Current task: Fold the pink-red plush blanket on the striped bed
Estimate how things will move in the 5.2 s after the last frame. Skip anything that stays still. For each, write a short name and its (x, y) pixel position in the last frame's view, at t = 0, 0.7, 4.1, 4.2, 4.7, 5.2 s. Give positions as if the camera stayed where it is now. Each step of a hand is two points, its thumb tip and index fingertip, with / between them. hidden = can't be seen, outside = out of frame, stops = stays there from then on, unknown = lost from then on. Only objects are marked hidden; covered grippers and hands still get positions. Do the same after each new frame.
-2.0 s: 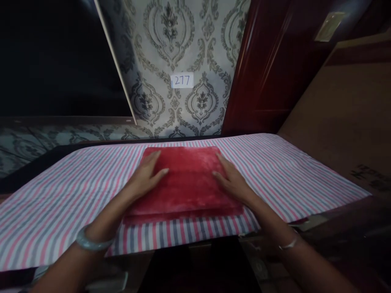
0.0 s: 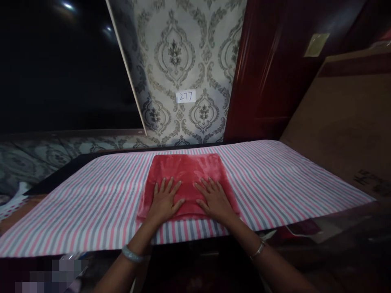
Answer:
left hand: (183, 198)/(181, 182) (157, 198)/(157, 187) (166, 209)/(162, 194) (164, 208)/(161, 194) (158, 204)/(160, 192) (200, 209)/(204, 187)
right hand: (196, 199)/(195, 184) (221, 198)/(217, 187) (229, 220)/(228, 195) (228, 220)/(228, 196) (234, 214)/(227, 194) (233, 199)/(225, 182)

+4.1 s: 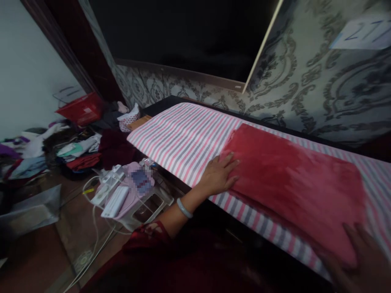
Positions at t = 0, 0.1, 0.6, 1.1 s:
pink-red plush blanket: (292, 186) (292, 186) (288, 170) (287, 168)
left hand: (237, 178)/(237, 161) (236, 176)/(236, 161) (235, 170)/(241, 159) (281, 205)/(310, 189)
right hand: (318, 245)/(344, 222) (318, 244)/(344, 222) (337, 249)/(354, 224) (370, 239)/(381, 212)

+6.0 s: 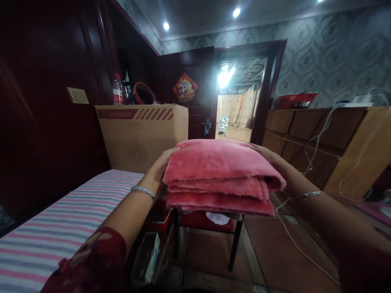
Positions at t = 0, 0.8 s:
left hand: (186, 148)/(189, 149) (188, 153)/(189, 140)

